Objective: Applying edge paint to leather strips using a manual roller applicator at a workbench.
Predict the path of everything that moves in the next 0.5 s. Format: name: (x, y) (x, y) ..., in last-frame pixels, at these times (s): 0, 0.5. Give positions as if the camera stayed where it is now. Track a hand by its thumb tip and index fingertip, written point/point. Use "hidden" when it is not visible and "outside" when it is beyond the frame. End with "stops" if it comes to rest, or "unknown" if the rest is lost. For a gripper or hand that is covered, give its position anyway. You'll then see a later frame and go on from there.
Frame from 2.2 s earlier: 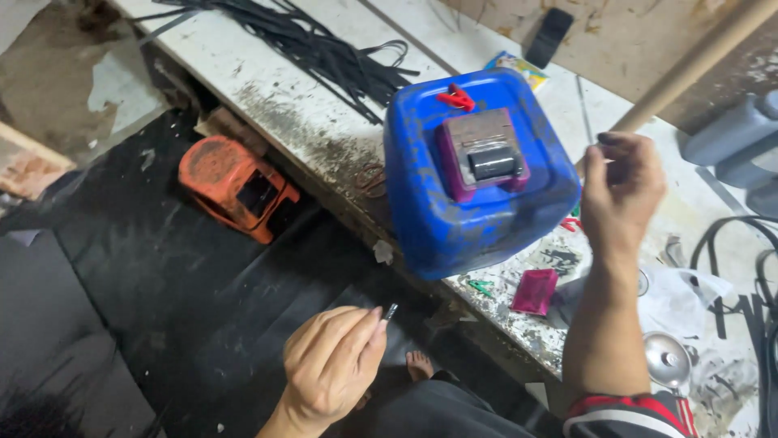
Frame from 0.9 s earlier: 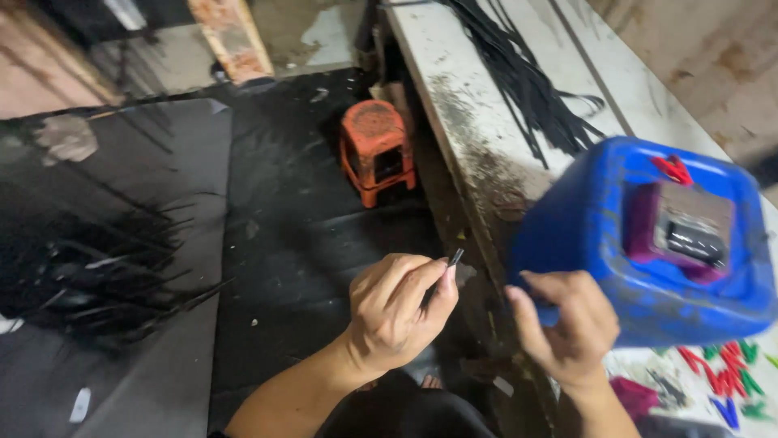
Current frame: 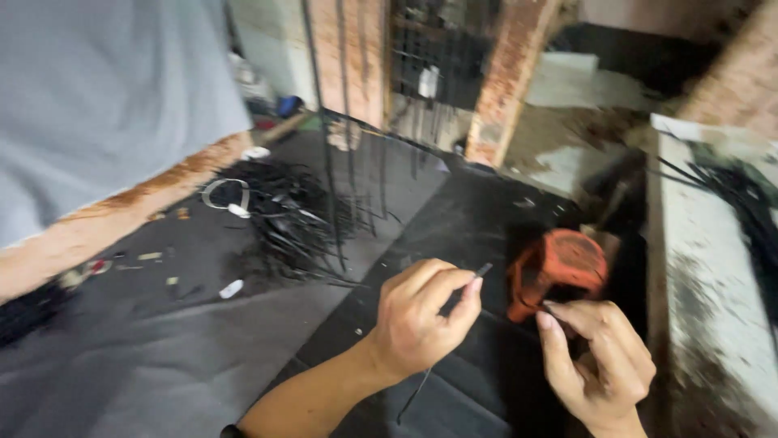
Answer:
black leather strip: (477, 275) (286, 343)
left hand: (472, 275)/(470, 282) (271, 250)/(272, 258)
right hand: (544, 311)/(551, 313) (378, 260)/(390, 250)

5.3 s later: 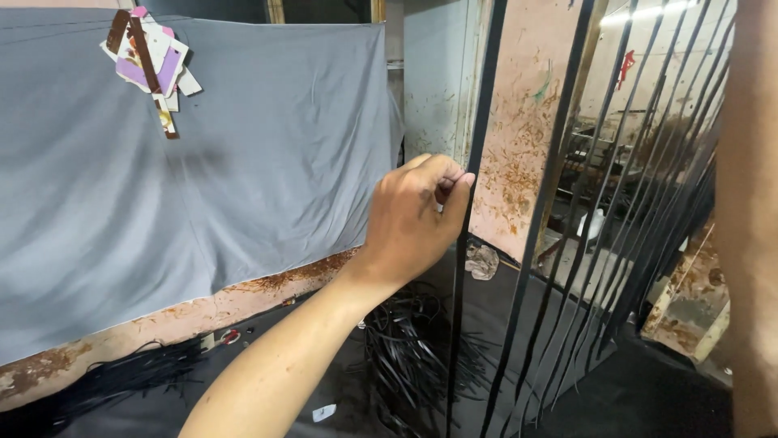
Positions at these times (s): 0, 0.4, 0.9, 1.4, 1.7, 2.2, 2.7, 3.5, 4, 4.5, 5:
black leather strip: (467, 213) (478, 204) (482, 196) (496, 258) (496, 258) hidden hidden hidden hidden hidden hidden
left hand: (465, 180)/(456, 197) (476, 174)/(469, 191) (482, 181)/(472, 192) (476, 265)/(469, 270) outside outside outside unknown

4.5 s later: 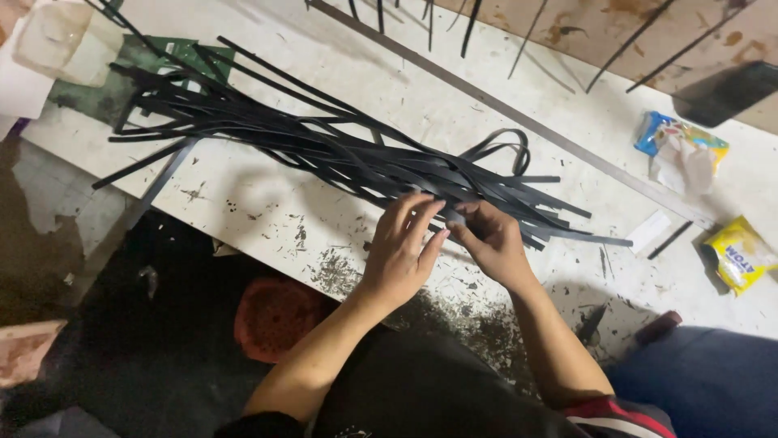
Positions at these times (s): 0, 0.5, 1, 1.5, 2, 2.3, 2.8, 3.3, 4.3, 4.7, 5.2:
black leather strip: (447, 215) (501, 291) (678, 403) outside outside outside hidden hidden outside outside outside
left hand: (446, 230)/(444, 207) (477, 300)/(486, 278) (682, 412)/(705, 398) outside outside outside outside outside outside outside outside
right hand: (444, 227)/(453, 219) (540, 313)/(542, 299) (675, 417)/(681, 394) outside outside outside outside outside outside outside outside

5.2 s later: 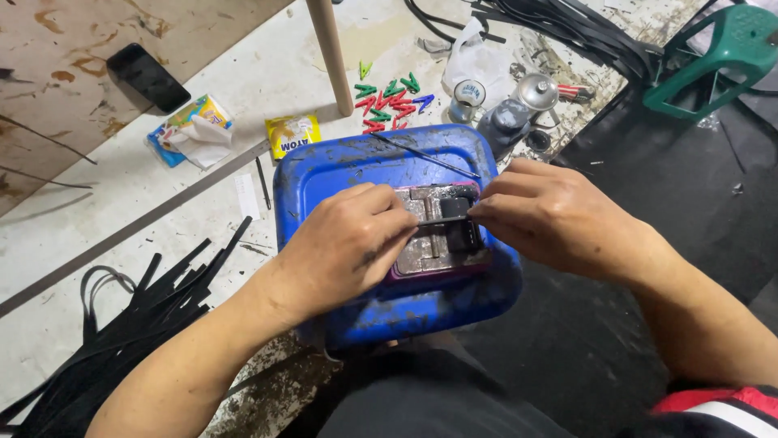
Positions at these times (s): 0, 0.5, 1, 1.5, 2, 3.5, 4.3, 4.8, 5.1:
black leather strip: (442, 220) (473, 216) (477, 216) (474, 214) (467, 220) (478, 220) (473, 220) (481, 222) (465, 223)
left hand: (410, 234)/(406, 234) (439, 229)/(438, 228) (442, 227)/(442, 227) (442, 225)/(442, 227) (445, 227)/(445, 227) stops
right hand: (477, 225)/(476, 220) (505, 217)/(508, 215) (507, 212)/(508, 211) (497, 217)/(498, 211) (489, 219)/(484, 212) (509, 217)/(512, 221) (500, 219)/(503, 217) (510, 217)/(517, 218) (488, 220)/(491, 219)

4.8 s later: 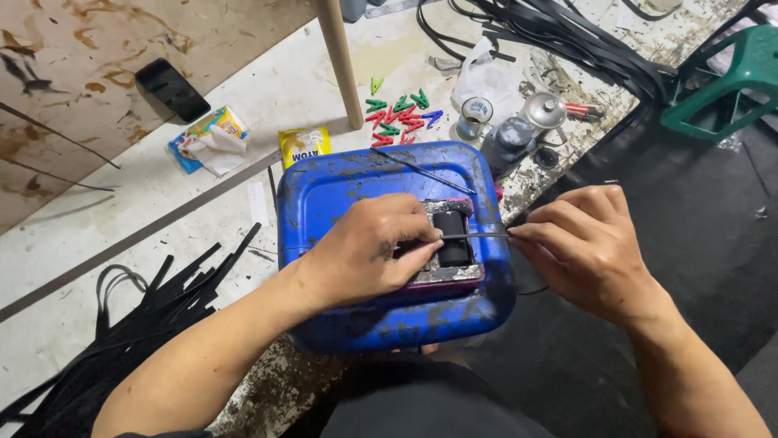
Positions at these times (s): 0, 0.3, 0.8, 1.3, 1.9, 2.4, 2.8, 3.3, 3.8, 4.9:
black leather strip: (474, 236) (458, 237) (475, 237) (473, 235) (454, 238) (462, 240) (458, 240) (472, 238) (473, 232) (464, 236)
right hand: (504, 233)/(510, 234) (480, 235)/(484, 234) (506, 234)/(512, 236) (501, 234)/(507, 234) (475, 240)/(478, 235) (487, 240)/(491, 236) (484, 235)/(484, 237) (499, 239)/(505, 238) (500, 236)/(504, 233) (485, 236)/(490, 233)

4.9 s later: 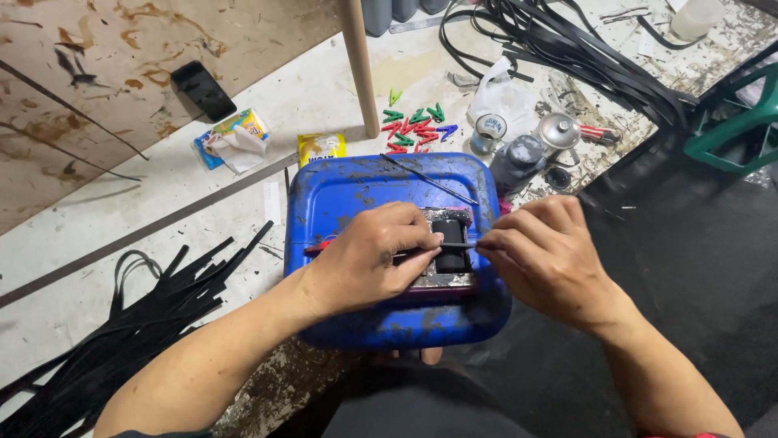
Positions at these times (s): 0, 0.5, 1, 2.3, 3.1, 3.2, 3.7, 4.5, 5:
black leather strip: (459, 246) (465, 248) (485, 246) (491, 243) (481, 245) (483, 244) (542, 280) (468, 387) (488, 398)
left hand: (439, 250)/(441, 247) (442, 252)/(440, 253) (447, 257)/(438, 264) (461, 247)/(461, 245) (460, 248)/(457, 243) (460, 249)/(460, 243) (491, 277)/(492, 281) (493, 391)/(500, 411) (508, 420)/(509, 437)
right hand: (480, 247)/(486, 244) (492, 241)/(494, 247) (500, 243)/(510, 244) (540, 252)/(547, 265) (521, 252)/(529, 275) (525, 253)/(531, 276) (581, 277)/(598, 318) (519, 415)/(512, 401) (454, 172)/(458, 163)

